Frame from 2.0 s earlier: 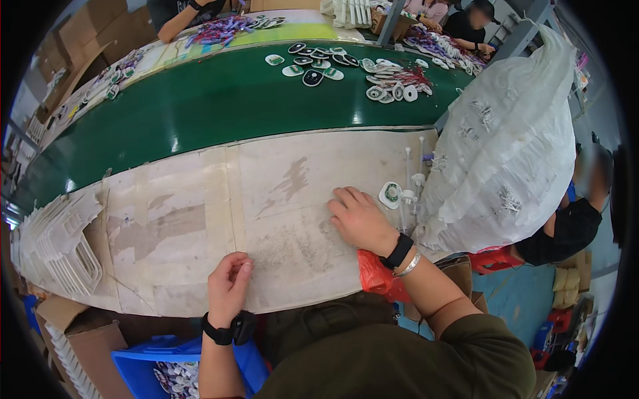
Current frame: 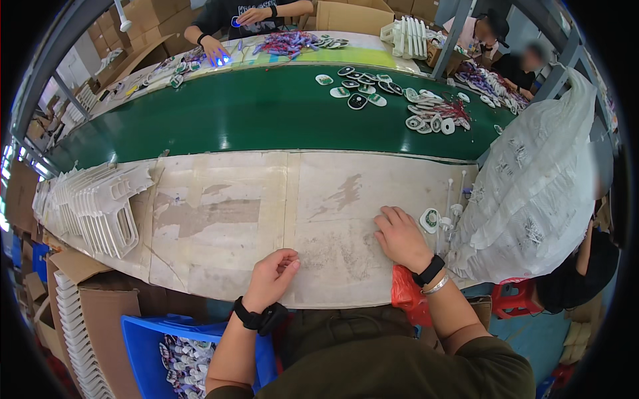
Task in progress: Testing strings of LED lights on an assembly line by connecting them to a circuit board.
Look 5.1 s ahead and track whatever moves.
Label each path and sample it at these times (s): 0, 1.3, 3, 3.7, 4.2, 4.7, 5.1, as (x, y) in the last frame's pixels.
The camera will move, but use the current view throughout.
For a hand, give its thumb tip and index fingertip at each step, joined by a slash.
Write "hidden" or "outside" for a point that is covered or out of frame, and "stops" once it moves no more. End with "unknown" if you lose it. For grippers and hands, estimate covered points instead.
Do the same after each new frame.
left hand: (296, 264)/(296, 256) (293, 266)/(292, 258) (293, 268)/(293, 258) (294, 269)/(292, 259) (294, 269)/(293, 259) (297, 269)/(296, 260) (280, 267)/(279, 258)

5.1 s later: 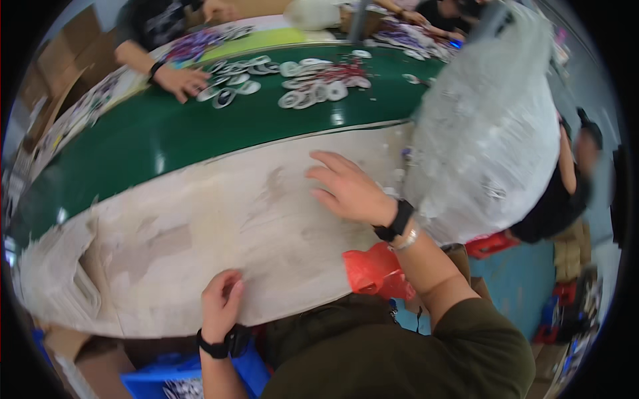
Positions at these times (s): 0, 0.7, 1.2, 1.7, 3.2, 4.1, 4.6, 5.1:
left hand: (239, 285)/(235, 276) (183, 276)/(181, 263) (176, 280)/(178, 272) (146, 295)/(154, 288) (152, 297)/(162, 289) (161, 299)/(172, 293) (166, 302)/(177, 295) (169, 299)/(179, 292)
right hand: (316, 195)/(310, 178) (243, 180)/(247, 165) (232, 102)/(233, 101) (350, 84)/(362, 82) (280, 37)/(277, 23) (308, 59)/(312, 55) (315, 72)/(319, 72) (313, 68)/(316, 66)

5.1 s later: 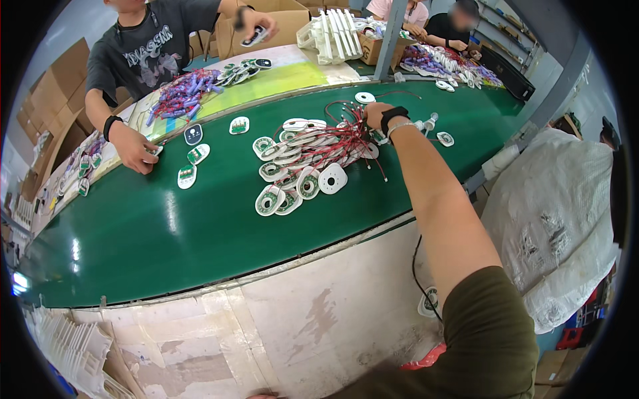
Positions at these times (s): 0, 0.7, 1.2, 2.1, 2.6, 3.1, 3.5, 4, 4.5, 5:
wired circuit board assembly with LED and pump: (427, 125) (427, 125) (427, 125) (427, 125) (427, 125) (427, 125) (427, 125) (427, 125) (427, 125) (452, 138)
left hand: outside/(264, 397) outside/(275, 395) outside/(280, 394) outside/(291, 392) outside/(299, 388) outside/(307, 385) (309, 398)/(310, 383) outside/(317, 384) outside/(321, 385) outside/(324, 386)
right hand: (367, 114)/(368, 111) (323, 78)/(328, 88) (382, 139)/(389, 136) (363, 113)/(361, 105) (291, 40)/(293, 35) (318, 47)/(312, 38) (322, 38)/(320, 35) (356, 114)/(354, 114) (385, 125)/(385, 122) (375, 141)/(378, 129)

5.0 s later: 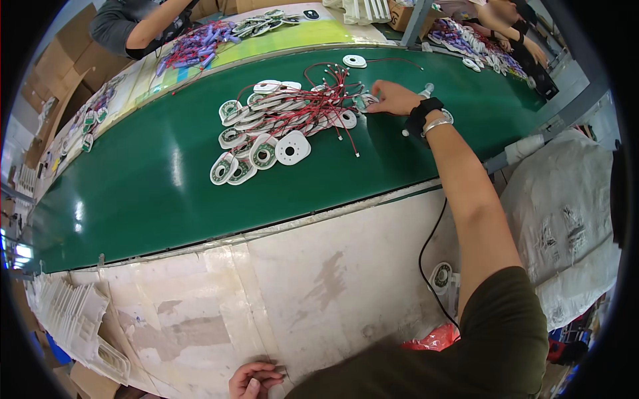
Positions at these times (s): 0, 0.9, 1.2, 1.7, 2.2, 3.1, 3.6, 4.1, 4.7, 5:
wired circuit board assembly with LED and pump: (411, 106) (551, 217) hidden outside outside (277, 387) outside outside outside outside
left hand: (258, 381)/(263, 365) (270, 365)/(273, 354) (270, 389)/(267, 372) (281, 395)/(273, 381) outside/(230, 390) (221, 387)/(221, 377) stops
right hand: (370, 110)/(377, 97) (427, 83)/(438, 87) (400, 299)/(405, 242) (292, 397)/(279, 380) (362, 327)/(351, 317) (358, 334)/(332, 329) (350, 311)/(339, 303) (357, 333)/(336, 306) (351, 337)/(334, 313) (351, 335)/(332, 313)

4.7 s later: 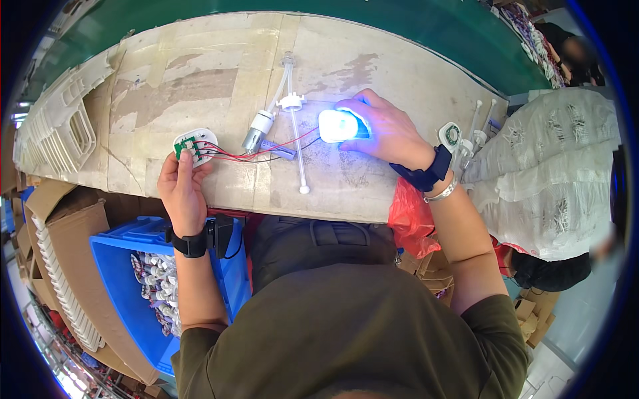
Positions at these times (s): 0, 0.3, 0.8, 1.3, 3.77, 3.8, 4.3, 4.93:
wired circuit board assembly with LED and pump: (262, 135) (258, 135) (250, 148) (250, 144) outside outside outside outside
left hand: (183, 153)/(191, 144) (181, 152)/(189, 143) (194, 158)/(201, 150) (193, 155)/(202, 147) (154, 175)/(160, 163) (154, 175)/(160, 164) (133, 187)/(143, 173) (131, 187)/(140, 178)
right hand: (346, 146)/(341, 109) (347, 143)/(340, 107) (250, 172)/(237, 131) (250, 162)/(246, 153) outside outside (443, 15)/(439, 14) outside

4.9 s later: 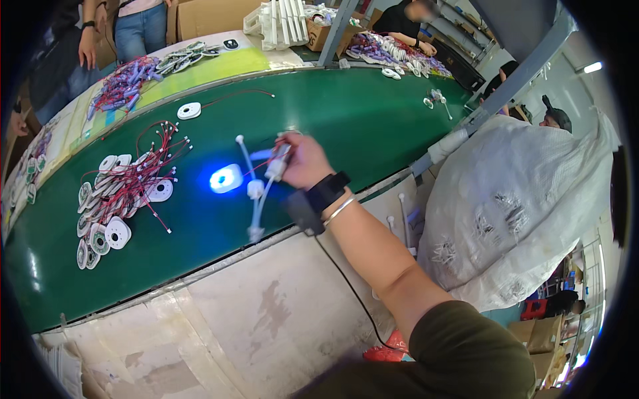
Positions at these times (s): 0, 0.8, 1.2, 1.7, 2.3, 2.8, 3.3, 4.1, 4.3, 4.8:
wired circuit board assembly with LED and pump: (268, 172) (432, 71) (440, 94) (440, 94) hidden hidden hidden hidden hidden hidden
right hand: (289, 130)/(284, 134) (458, 65)/(451, 68) (324, 69)/(323, 72) (252, 141)/(252, 134) (249, 237)/(240, 223) (270, 262)/(250, 234) (274, 262)/(257, 236) (277, 283)/(276, 261) stops

